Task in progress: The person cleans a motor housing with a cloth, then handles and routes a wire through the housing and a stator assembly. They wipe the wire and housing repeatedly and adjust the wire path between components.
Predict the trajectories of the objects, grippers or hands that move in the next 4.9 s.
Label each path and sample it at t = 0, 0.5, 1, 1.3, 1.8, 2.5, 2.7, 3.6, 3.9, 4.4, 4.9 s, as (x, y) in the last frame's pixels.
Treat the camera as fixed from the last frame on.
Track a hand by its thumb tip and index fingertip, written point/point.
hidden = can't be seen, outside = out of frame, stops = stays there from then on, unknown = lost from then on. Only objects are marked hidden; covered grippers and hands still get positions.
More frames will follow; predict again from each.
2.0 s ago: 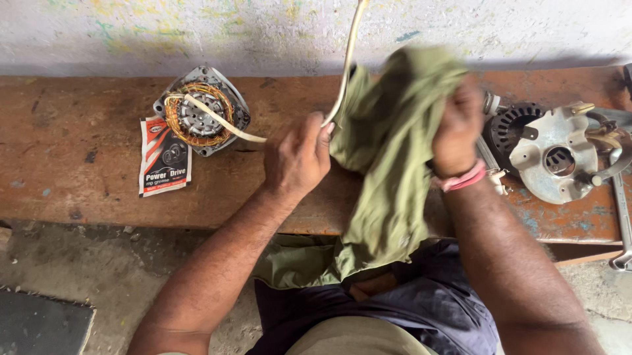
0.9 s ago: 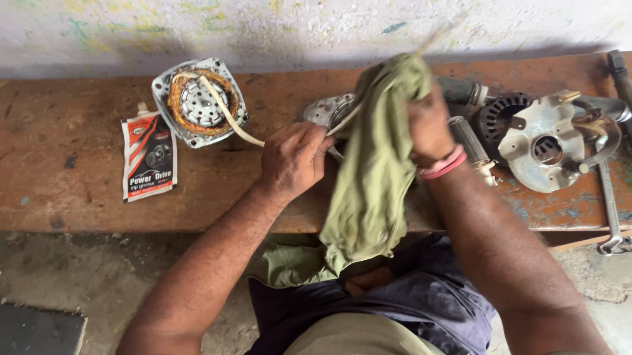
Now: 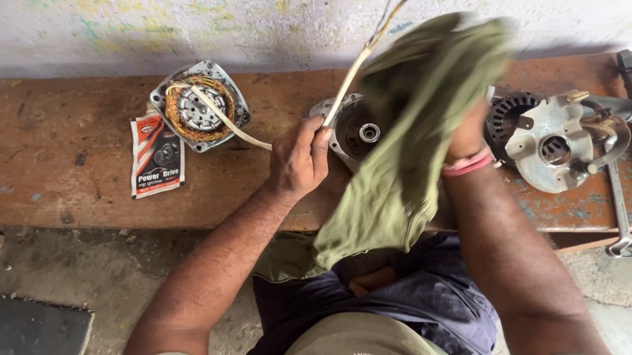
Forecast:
green cloth: (407, 148) (361, 178) (377, 180) (388, 179) (422, 156) (344, 188) (356, 181) (346, 179) (354, 185) (379, 172) (463, 139)
cream sleeved wire: (329, 118) (266, 146) (331, 133) (337, 132) (330, 122) (256, 152) (252, 152) (256, 149) (261, 149) (264, 148) (322, 118)
left hand: (327, 129)/(323, 120) (335, 136)/(330, 139) (318, 144)/(319, 139) (327, 141)/(326, 138) (326, 134)/(322, 129) (324, 147)/(324, 132) (325, 136)/(320, 128) (322, 131)/(319, 125) (323, 140)/(329, 129) (332, 141)/(331, 141) (317, 126)/(315, 119)
right hand: (430, 86)/(433, 67) (388, 111)/(386, 101) (358, 140)/(350, 122) (376, 107)/(375, 109) (465, 49)/(453, 55) (345, 144)/(335, 123) (352, 119)/(359, 100) (342, 126)/(355, 100) (344, 129)/(342, 114) (413, 89)/(413, 83) (507, 88)/(489, 52)

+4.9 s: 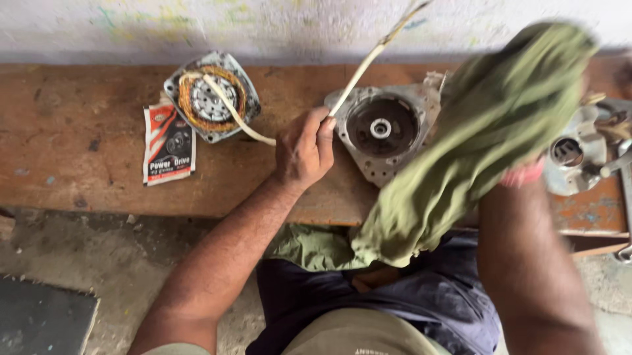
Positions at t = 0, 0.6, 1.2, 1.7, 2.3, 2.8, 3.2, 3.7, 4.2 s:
green cloth: (474, 138) (345, 259) (369, 246) stops
cream sleeved wire: (332, 113) (329, 118) (335, 128) (318, 145) (245, 154) (258, 157) (302, 126) (315, 84) (429, 38)
left hand: (327, 121)/(325, 114) (330, 124)/(330, 112) (339, 133)/(337, 120) (392, 86)/(394, 80) (391, 101)/(390, 105) (413, 87)/(410, 88) (469, 41)/(461, 50) (480, 32)/(459, 22) (415, 59)/(405, 53)
right hand: (522, 88)/(504, 51) (360, 246)/(346, 225) (389, 86)/(397, 83) (403, 82)/(406, 80) (418, 91)/(417, 87) (427, 79)/(418, 78) (564, 15)/(527, 33) outside/(575, 19) outside/(570, 26)

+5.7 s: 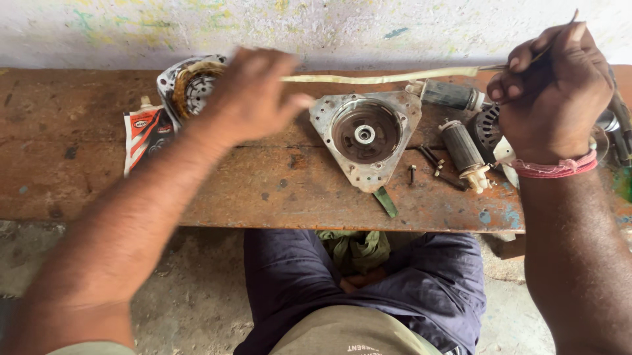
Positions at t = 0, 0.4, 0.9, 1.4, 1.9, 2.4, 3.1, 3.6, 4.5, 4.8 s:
copper-wound stator assembly: (192, 91) (192, 91) (192, 91) (192, 91) (244, 92) (277, 114) (279, 112) (273, 114) (269, 106) (268, 107)
cream sleeved wire: (346, 80) (354, 62) (347, 48) (355, 74) (388, 95) (407, 129) (422, 130) (411, 133) (399, 127) (397, 129)
left hand: (309, 98)/(295, 62) (330, 70)/(303, 60) (272, 52)/(244, 63) (234, 66)/(197, 23) (250, 95)/(227, 48) (282, 120)/(272, 65) (287, 102)/(286, 81) (288, 99)/(288, 83) (284, 101)/(284, 89) (281, 105)/(281, 92)
right hand: (587, 30)/(545, 59) (591, 42)/(556, 68) (571, 14)/(543, 48) (533, 53)/(523, 66) (569, 86)/(568, 92) (558, 85)/(582, 67) (318, 121)/(322, 93) (301, 100)/(302, 88) (302, 95)/(306, 89) (295, 96)/(301, 94)

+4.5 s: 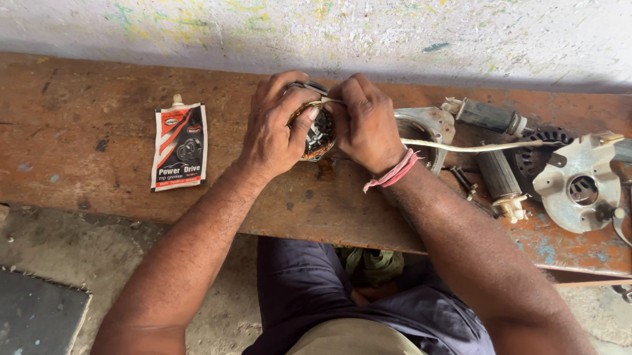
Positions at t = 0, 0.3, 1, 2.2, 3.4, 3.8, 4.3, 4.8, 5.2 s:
copper-wound stator assembly: (314, 124) (311, 125) (313, 128) (312, 128) (311, 126) (311, 127) (310, 126) (316, 120) (295, 110)
cream sleeved wire: (430, 144) (428, 145) (439, 154) (432, 150) (437, 154) (451, 157) (436, 148) (448, 87) (496, 108)
left hand: (313, 108)/(314, 96) (309, 111)/(310, 98) (310, 103)/(311, 99) (308, 103)/(309, 94) (314, 101)/(314, 97) (312, 101)/(312, 100) (312, 99)/(310, 99) (303, 97)/(314, 86) (393, 119)/(406, 81)
right hand: (332, 102)/(337, 98) (324, 103)/(331, 102) (330, 108)/(333, 110) (323, 110)/(330, 102) (328, 99)/(331, 100) (333, 105)/(335, 103) (323, 98)/(326, 99) (516, 75)/(511, 76) (626, 79)/(622, 75)

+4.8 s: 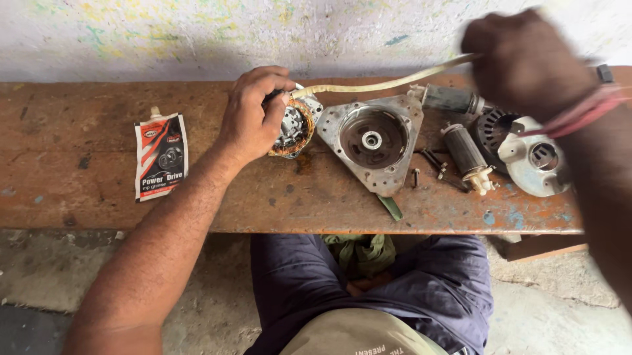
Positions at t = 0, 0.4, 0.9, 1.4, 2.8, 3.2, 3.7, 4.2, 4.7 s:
copper-wound stator assembly: (293, 120) (271, 112) (271, 112) (271, 112) (294, 120) stops
cream sleeved wire: (415, 77) (466, 94) (460, 88) (443, 69) (423, 98) (413, 107) (407, 87) (419, 64) (434, 75)
left hand: (279, 100)/(288, 87) (364, 112)/(371, 73) (414, 102)/(393, 98) (392, 84)/(372, 74) (311, 107)/(304, 76) (301, 95)/(297, 91) (296, 95)/(292, 97) (300, 93)/(295, 95) (294, 92)/(288, 95)
right hand: (474, 60)/(470, 61) (577, 55)/(573, 52) (575, 65)/(566, 59) (611, 18)/(606, 11) (564, 55)/(568, 61) (423, 79)/(431, 55) (313, 92)/(325, 97) (447, 64)/(439, 60) (549, 56)/(547, 62)

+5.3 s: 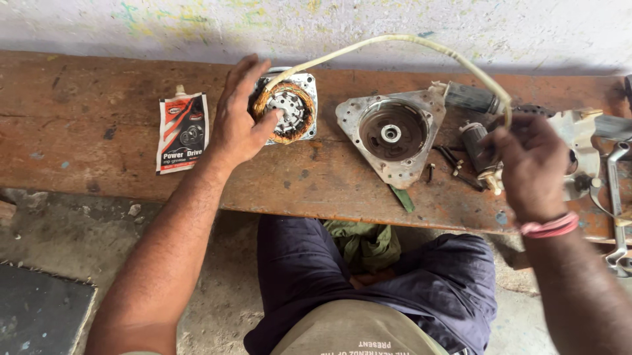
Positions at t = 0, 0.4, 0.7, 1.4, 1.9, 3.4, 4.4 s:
copper-wound stator assembly: (284, 106) (284, 116) (285, 117) (275, 118) stops
cream sleeved wire: (400, 37) (396, 32) (385, 22) (376, 28) (363, 24) (329, 33) (328, 32)
left hand: (279, 111)/(265, 64) (277, 123)/(268, 83) (275, 124)/(265, 88) (389, 166)/(403, 139) (425, 140)/(448, 121) (420, 147)/(420, 141) (407, 153)/(404, 149)
right hand: (500, 131)/(499, 123) (451, 158)/(456, 151) (456, 136)/(456, 126) (460, 146)/(460, 143) (441, 145)/(449, 140) (435, 146)/(432, 144) (432, 167)/(442, 148)

